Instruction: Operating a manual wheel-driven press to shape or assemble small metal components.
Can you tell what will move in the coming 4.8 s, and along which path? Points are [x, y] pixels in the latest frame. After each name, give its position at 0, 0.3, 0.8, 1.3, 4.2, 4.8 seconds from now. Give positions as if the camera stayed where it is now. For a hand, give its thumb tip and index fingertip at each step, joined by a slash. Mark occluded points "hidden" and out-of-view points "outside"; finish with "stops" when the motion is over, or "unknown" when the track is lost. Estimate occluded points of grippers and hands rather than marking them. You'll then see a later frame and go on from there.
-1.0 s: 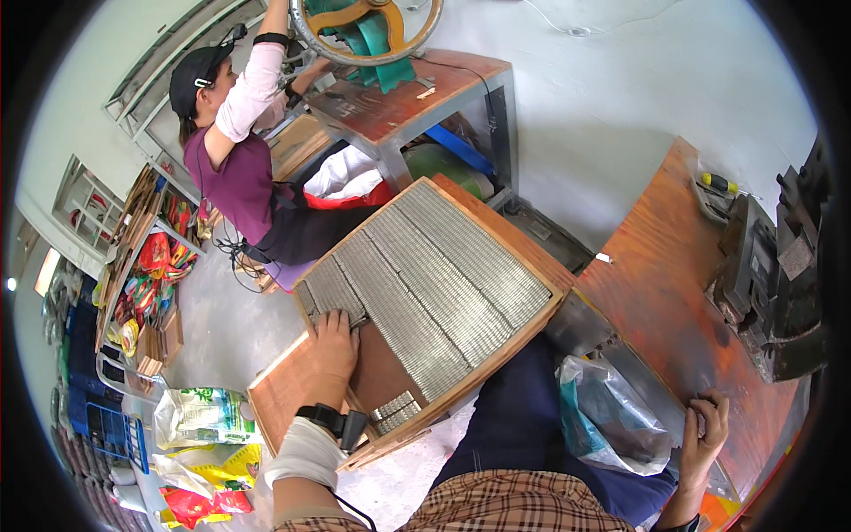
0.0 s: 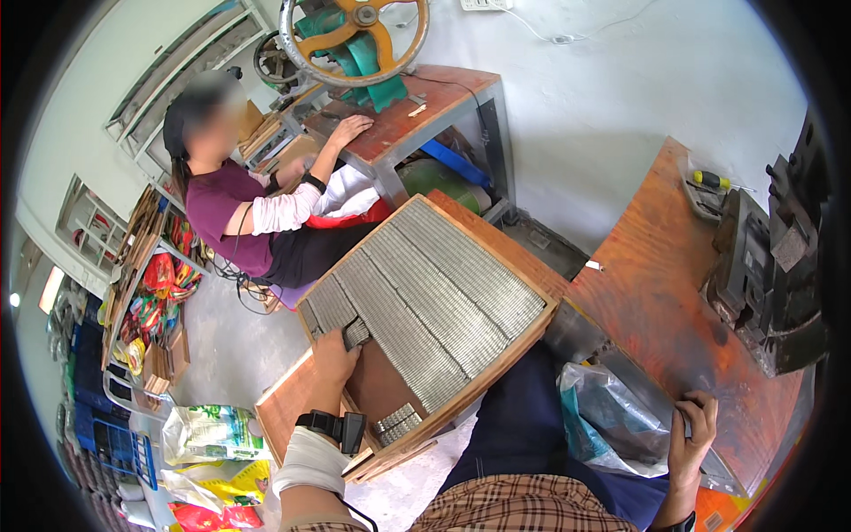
stack of small metal strips: [355, 334] [362, 348] [480, 304] hidden [734, 268] [737, 238]
left hand: [358, 347]/[340, 332] [372, 361]/[351, 345] [492, 304]/[483, 281] [748, 261]/[729, 237] [731, 260]/[739, 240] [755, 274]/[742, 247]

